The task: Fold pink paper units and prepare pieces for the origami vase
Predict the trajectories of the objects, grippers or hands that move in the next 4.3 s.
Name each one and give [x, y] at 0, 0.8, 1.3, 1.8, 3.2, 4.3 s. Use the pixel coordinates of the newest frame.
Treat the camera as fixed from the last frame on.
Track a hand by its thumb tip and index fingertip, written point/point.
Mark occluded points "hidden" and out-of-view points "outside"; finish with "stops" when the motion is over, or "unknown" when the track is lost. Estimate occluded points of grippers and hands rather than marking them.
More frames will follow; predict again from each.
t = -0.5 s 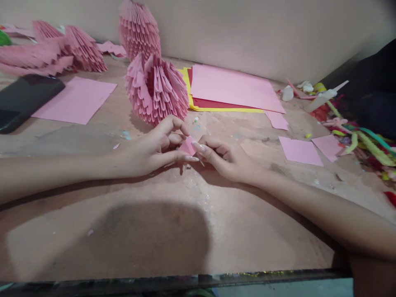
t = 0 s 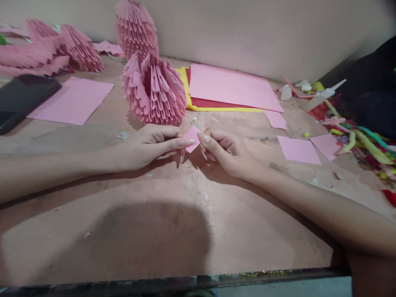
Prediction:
small folded pink paper piece: [192, 139] [195, 144] [189, 145] [196, 147] [196, 158] [195, 155]
left hand: [199, 143]/[182, 157] [189, 157]/[204, 131] [180, 146]/[183, 140] [176, 149]/[189, 141] [200, 154]/[187, 166] [179, 176]/[189, 174]
right hand: [198, 136]/[206, 156] [188, 155]/[211, 170] [183, 161]/[189, 142] [193, 146]/[186, 162] [194, 151]/[191, 172] [196, 152]/[193, 137]

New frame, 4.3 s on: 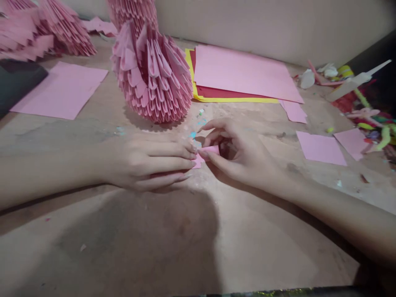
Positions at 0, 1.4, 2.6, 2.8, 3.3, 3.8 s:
small folded pink paper piece: [203, 156] [197, 160] [208, 153] [204, 142] [195, 152] [201, 151]
left hand: [185, 180]/[195, 178] [187, 177]/[193, 175] [197, 156]/[202, 153] [194, 151]/[201, 140] [211, 156]/[185, 165] [222, 142]/[177, 163]

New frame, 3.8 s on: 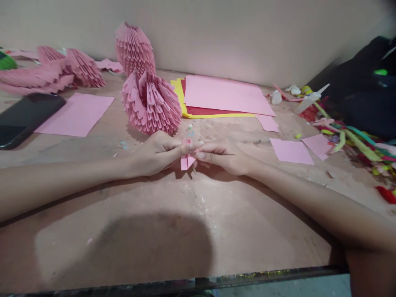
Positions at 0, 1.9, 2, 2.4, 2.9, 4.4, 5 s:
small folded pink paper piece: [187, 156] [201, 175] [201, 175] [201, 172] [198, 160] [195, 155] [195, 155]
left hand: [201, 148]/[169, 167] [179, 162]/[177, 156] unknown
right hand: [192, 159]/[194, 170] [194, 168]/[209, 176] [195, 168]/[210, 176] [191, 171]/[204, 175] [192, 158]/[197, 164] [196, 158]/[191, 161] [195, 162]/[191, 163]

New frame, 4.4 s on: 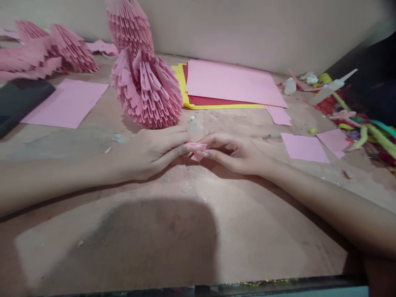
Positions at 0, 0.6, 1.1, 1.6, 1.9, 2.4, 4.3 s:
small folded pink paper piece: [197, 151] [197, 151] [198, 141] [197, 151] [198, 152] [201, 149] [201, 140]
left hand: [193, 147]/[184, 155] [199, 155]/[182, 152] [202, 150]/[173, 166] [205, 158]/[183, 175] [205, 148]/[180, 159] [203, 136]/[183, 152] [194, 134]/[185, 156]
right hand: [198, 154]/[193, 157] [197, 159]/[192, 160] [196, 145]/[197, 136] [193, 156]/[192, 171] [194, 159]/[181, 163] [191, 154]/[185, 162] [197, 142]/[192, 155]

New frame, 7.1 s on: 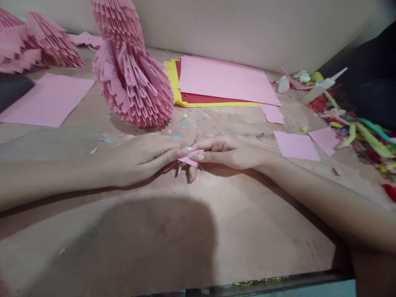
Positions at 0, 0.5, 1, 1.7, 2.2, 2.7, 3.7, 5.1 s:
small folded pink paper piece: [192, 157] [189, 156] [187, 151] [188, 150] [190, 152] [190, 153] [189, 149] [187, 149]
left hand: [183, 149]/[171, 164] [188, 160]/[173, 173] [180, 155]/[160, 158] [182, 152]/[163, 157] [180, 155]/[163, 159] unknown
right hand: [190, 158]/[186, 174] [189, 156]/[186, 171] [190, 149]/[195, 159] [187, 153]/[194, 159] [189, 161]/[201, 163] [182, 159]/[195, 159] [186, 152]/[189, 163] [185, 151]/[190, 161]

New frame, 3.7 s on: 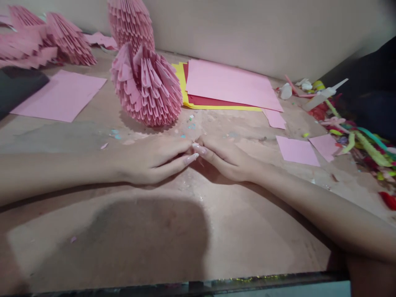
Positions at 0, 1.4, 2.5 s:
left hand: [194, 158]/[184, 165] [183, 157]/[178, 163] [184, 157]/[178, 163]

